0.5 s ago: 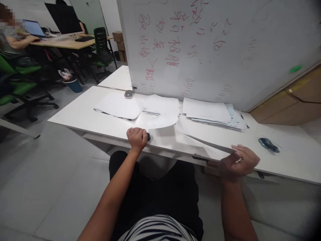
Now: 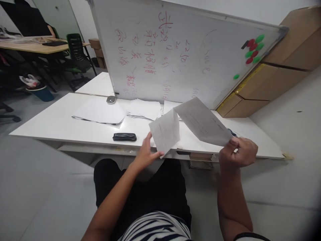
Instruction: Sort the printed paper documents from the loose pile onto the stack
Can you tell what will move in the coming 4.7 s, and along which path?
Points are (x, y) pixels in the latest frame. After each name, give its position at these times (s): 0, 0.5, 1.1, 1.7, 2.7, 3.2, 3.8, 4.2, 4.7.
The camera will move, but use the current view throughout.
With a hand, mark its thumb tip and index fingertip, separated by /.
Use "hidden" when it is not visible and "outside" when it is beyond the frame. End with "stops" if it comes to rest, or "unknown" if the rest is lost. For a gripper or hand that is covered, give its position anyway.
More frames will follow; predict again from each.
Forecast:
white printed paper document: (193, 124) (153, 150) (166, 157) (168, 143) (155, 154) stops
left hand: (162, 152)/(154, 134) (149, 153)/(164, 149) (158, 158)/(163, 162) (151, 146)/(153, 144) (130, 137)/(128, 133) (130, 138)/(128, 134) (130, 139)/(129, 135) stops
right hand: (232, 142)/(231, 140) (166, 165)/(164, 159) (176, 156)/(174, 155) (178, 145)/(177, 143) (167, 162)/(164, 161) (165, 160)/(163, 159) (164, 159)/(162, 156) stops

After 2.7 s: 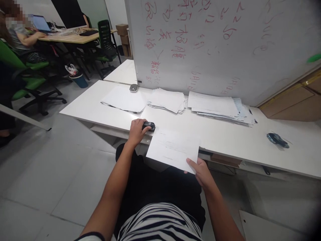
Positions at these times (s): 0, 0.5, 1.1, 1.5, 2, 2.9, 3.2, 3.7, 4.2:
white printed paper document: (174, 148) (172, 148) (170, 147) (170, 148) (171, 148) (187, 142) (193, 143) (215, 103) (217, 104)
right hand: (187, 158)/(182, 157) (185, 156)/(182, 154) (184, 154)/(181, 151) (183, 154)/(181, 151) (184, 155)/(182, 150) (200, 149)/(198, 144) (205, 151)/(204, 145) (226, 110)/(227, 107) (194, 102)/(197, 96)

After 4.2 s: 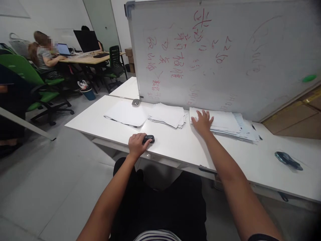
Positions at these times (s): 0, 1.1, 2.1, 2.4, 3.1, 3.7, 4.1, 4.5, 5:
white paper document: (167, 114) (167, 112) (179, 157) (176, 185) (190, 197) (180, 141) (182, 138) (184, 144) (177, 165)
left hand: (150, 140)/(146, 135) (150, 140)/(146, 135) (150, 139)/(146, 132) (152, 169)/(145, 159) (174, 212)/(188, 210) (166, 139)/(168, 138) (165, 142)/(165, 142) (163, 144)/(162, 138) (150, 140)/(147, 136)
right hand: (193, 118)/(197, 112) (173, 122)/(175, 117) (202, 157)/(196, 151) (201, 180)/(196, 172) (205, 199)/(216, 177) (192, 137)/(191, 133) (192, 140)/(192, 138) (197, 151)/(196, 149) (195, 167)/(194, 164)

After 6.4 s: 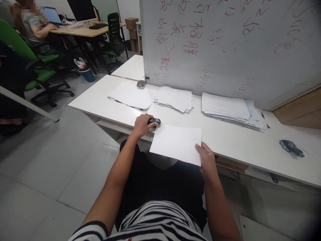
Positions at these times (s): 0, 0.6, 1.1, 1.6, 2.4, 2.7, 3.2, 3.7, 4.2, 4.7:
white paper document: (177, 144) (177, 143) (178, 143) (178, 144) (191, 140) (201, 144) (216, 119) (227, 106) stops
right hand: (195, 144)/(194, 140) (196, 143)/(194, 140) (197, 143)/(195, 140) (197, 143)/(194, 140) (212, 145)/(210, 143) (224, 147)/(220, 145) (238, 119)/(235, 120) (203, 102)/(208, 97) (178, 110)/(179, 106) (182, 107)/(180, 107)

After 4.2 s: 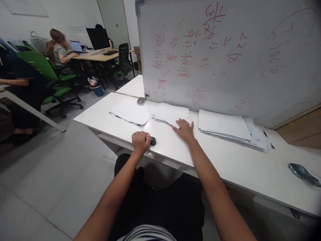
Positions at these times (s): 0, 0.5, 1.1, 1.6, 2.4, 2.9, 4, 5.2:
white paper document: (171, 113) (171, 114) (174, 113) (172, 115) (173, 114) (171, 115) (167, 122) (186, 128)
right hand: (174, 127)/(176, 122) (178, 124)/(176, 124) (185, 121)/(181, 121) (182, 123)/(180, 122) (181, 123)/(179, 124) (182, 123)/(180, 124) (178, 127)/(178, 125) (204, 136)/(208, 134)

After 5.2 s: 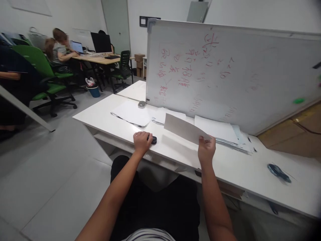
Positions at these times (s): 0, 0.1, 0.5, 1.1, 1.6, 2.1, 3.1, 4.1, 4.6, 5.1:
white paper document: (185, 129) (187, 137) (190, 150) (186, 152) (178, 160) (171, 161) stops
left hand: (151, 135)/(150, 137) (151, 134)/(150, 135) (171, 146)/(169, 139) (167, 151)/(165, 144) (153, 140)/(151, 134) stops
right hand: (201, 136)/(204, 135) (205, 145)/(208, 144) (206, 155)/(209, 153) (198, 161)/(197, 162) (194, 167)/(192, 163) (187, 166)/(185, 162) (187, 165)/(184, 161) (187, 166)/(184, 163) (188, 166)/(184, 168) (195, 167)/(193, 171)

